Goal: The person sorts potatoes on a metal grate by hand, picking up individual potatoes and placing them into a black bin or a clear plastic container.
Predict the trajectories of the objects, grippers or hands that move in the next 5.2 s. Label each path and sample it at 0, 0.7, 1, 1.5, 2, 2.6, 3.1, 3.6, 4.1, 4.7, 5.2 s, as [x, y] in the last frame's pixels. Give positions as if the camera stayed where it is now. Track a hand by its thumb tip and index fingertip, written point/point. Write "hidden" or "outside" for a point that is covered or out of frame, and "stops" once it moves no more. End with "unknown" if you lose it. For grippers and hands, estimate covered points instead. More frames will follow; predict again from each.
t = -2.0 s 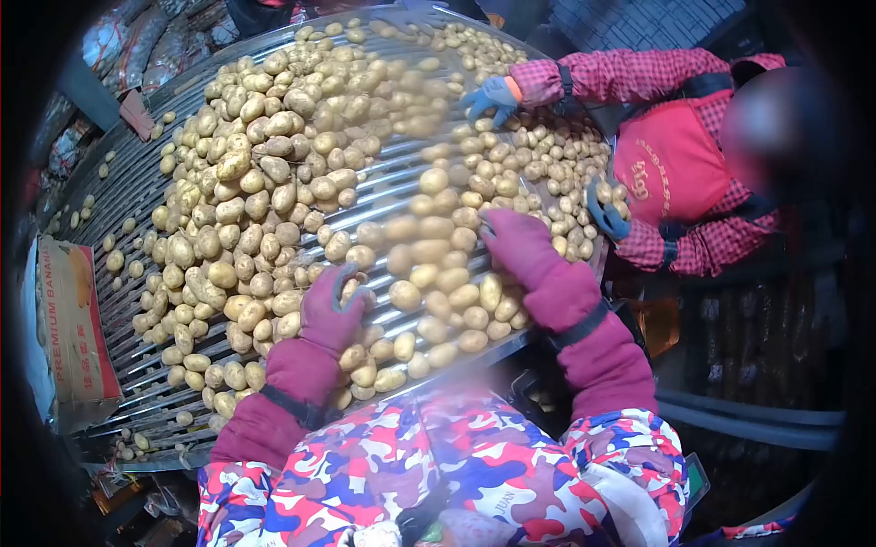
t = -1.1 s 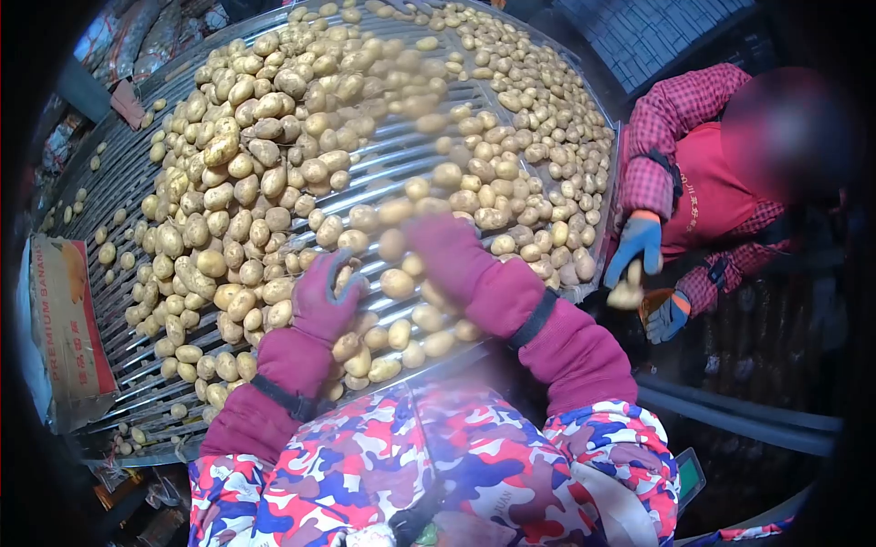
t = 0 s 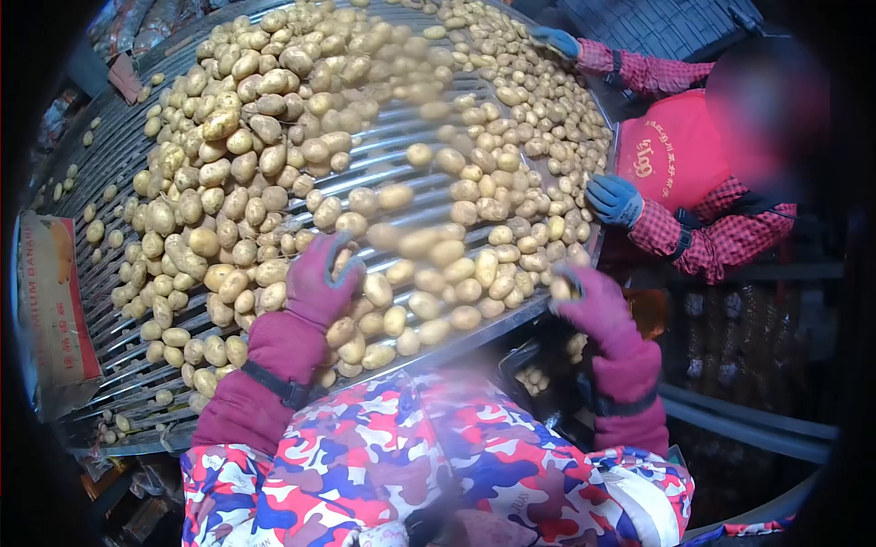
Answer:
left hand: [359, 266]/[348, 233] [358, 268]/[346, 235] [359, 268]/[348, 235] [362, 266]/[352, 235] [355, 264]/[350, 235] [364, 275]/[351, 245] [371, 280]/[364, 254] [370, 281]/[366, 256] [375, 283]/[372, 259] stops
right hand: [557, 304]/[560, 269] [418, 244]/[411, 229] [396, 215]/[383, 193] [570, 306]/[571, 283] [482, 274]/[476, 250] [422, 272]/[412, 254] [482, 261]/[485, 250] [479, 247]/[485, 244] [473, 256]/[477, 245] [472, 268]/[473, 247] [522, 293]/[544, 263]

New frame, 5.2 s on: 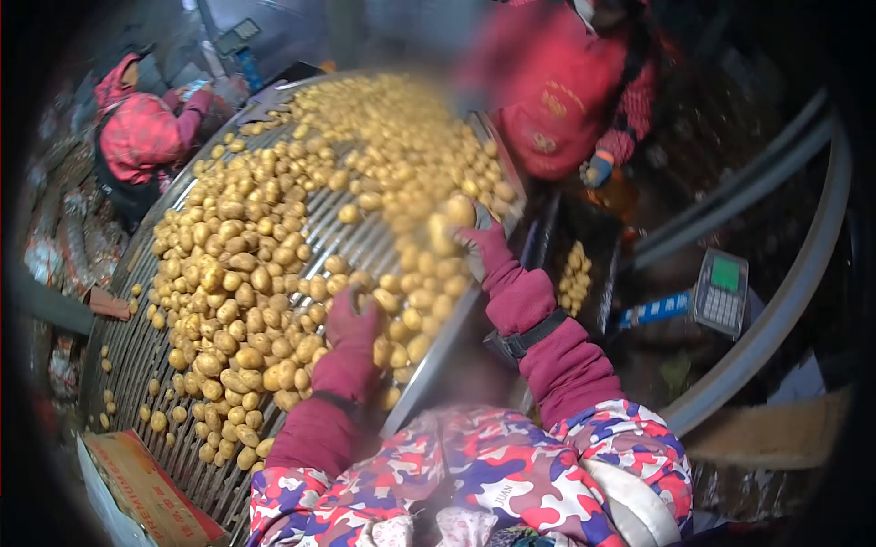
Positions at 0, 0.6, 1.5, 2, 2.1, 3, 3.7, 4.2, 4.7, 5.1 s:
handful of yellow potatoes: [450, 224] [516, 307] [632, 198] [604, 200] stops
brownish potato: hidden hidden hidden hidden [481, 335] [545, 346] [555, 380] hidden hidden hidden
left hand: [373, 301]/[361, 287] [365, 300]/[352, 283] [365, 301]/[352, 284] [482, 374]/[480, 327] [467, 372]/[462, 323] [304, 352]/[304, 331] [304, 350]/[303, 332] [306, 351]/[305, 334] [305, 353]/[299, 333] [304, 346]/[300, 327]
right hand: [453, 229]/[455, 204] [591, 298]/[567, 281] [660, 250]/[648, 247] [467, 336]/[448, 330] [485, 324]/[463, 321] [562, 337]/[554, 327] [559, 370]/[556, 367] [520, 334]/[522, 312] [429, 279]/[425, 247] [447, 275]/[446, 250]

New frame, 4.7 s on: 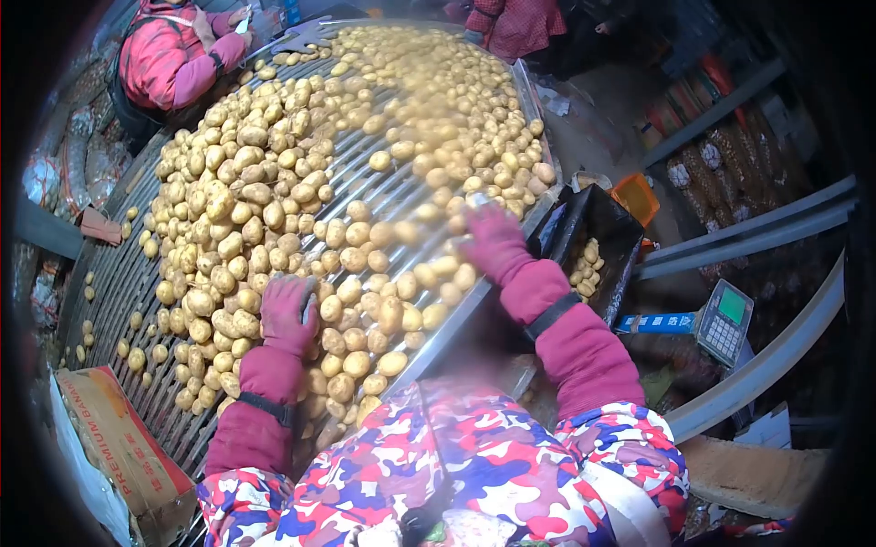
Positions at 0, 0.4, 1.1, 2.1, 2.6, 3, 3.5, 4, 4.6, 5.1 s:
left hand: [312, 303]/[310, 279] [314, 295]/[313, 274] [320, 281]/[313, 257] [415, 196]/[405, 174] [379, 177]/[358, 154] [382, 143]/[385, 116] [385, 121]/[379, 116] [509, 189]/[528, 163] [313, 258]/[299, 227] [318, 260]/[308, 233]
right hand: [460, 245]/[461, 211] [476, 245]/[479, 219] [468, 227]/[458, 212] [484, 237]/[471, 215] [485, 236]/[473, 215] [486, 238]/[473, 216] [482, 234]/[476, 208] [502, 196]/[497, 175] [567, 177]/[569, 164] [423, 216]/[412, 207]

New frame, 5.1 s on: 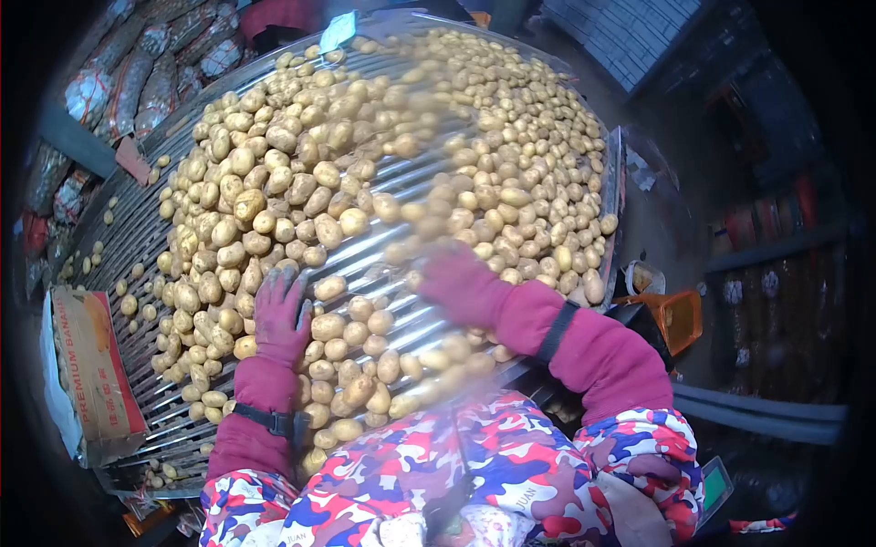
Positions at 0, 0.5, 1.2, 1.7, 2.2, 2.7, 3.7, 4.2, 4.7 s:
oval yellow potato: hidden [445, 145] [425, 150] [387, 193] hidden hidden hidden hidden hidden
left hand: [306, 307]/[303, 276] [308, 304]/[301, 276] [305, 301]/[300, 275] [307, 300]/[300, 277] [307, 302]/[302, 280] [355, 285]/[348, 254] [343, 288]/[339, 246] [365, 341]/[367, 303] [375, 422]/[369, 381]
right hand: [433, 301]/[424, 286] [335, 265]/[320, 252] [446, 163]/[455, 144] [405, 184]/[403, 169] [514, 237]/[499, 205] [612, 319]/[620, 298] [515, 337]/[514, 316] [515, 337]/[518, 315] [510, 329]/[509, 307]

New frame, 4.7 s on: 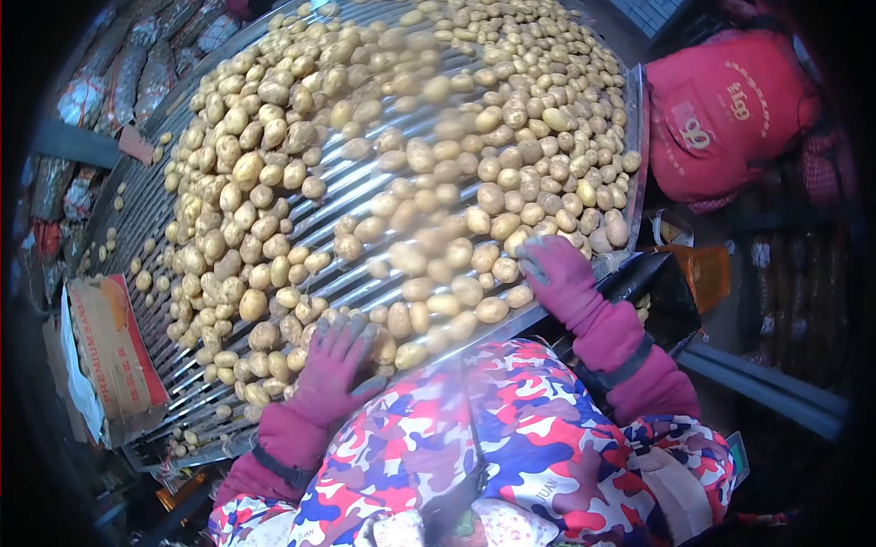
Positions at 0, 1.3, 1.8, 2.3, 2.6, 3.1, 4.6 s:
left hand: [378, 375]/[370, 330] [318, 298]/[313, 272] stops
right hand: [525, 273]/[522, 248] [418, 245]/[397, 230] [435, 284]/[410, 249] [578, 280]/[586, 247] [410, 329]/[386, 304] [512, 261]/[512, 234] [490, 302]/[479, 278]

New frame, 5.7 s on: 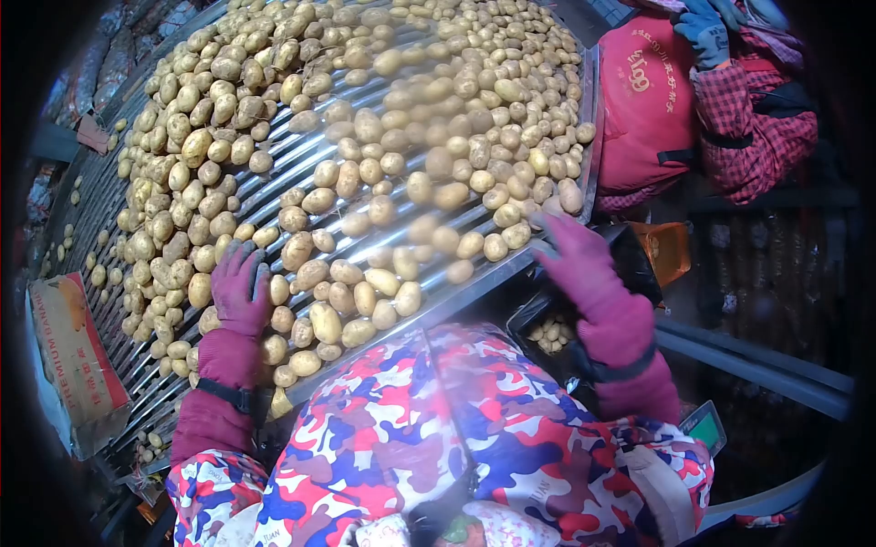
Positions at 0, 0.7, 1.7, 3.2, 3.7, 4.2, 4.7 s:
left hand: [262, 272]/[257, 253] [259, 274]/[257, 255] [262, 281]/[255, 263] [261, 275]/[256, 258] [320, 235]/[319, 189] [386, 76]/[400, 54] [372, 106]/[382, 92]
right hand: [538, 249]/[539, 221] [448, 217]/[444, 197] [418, 182]/[409, 172] [359, 208]/[331, 179] [464, 186]/[481, 134] [465, 177]/[484, 129] [465, 172]/[490, 131]

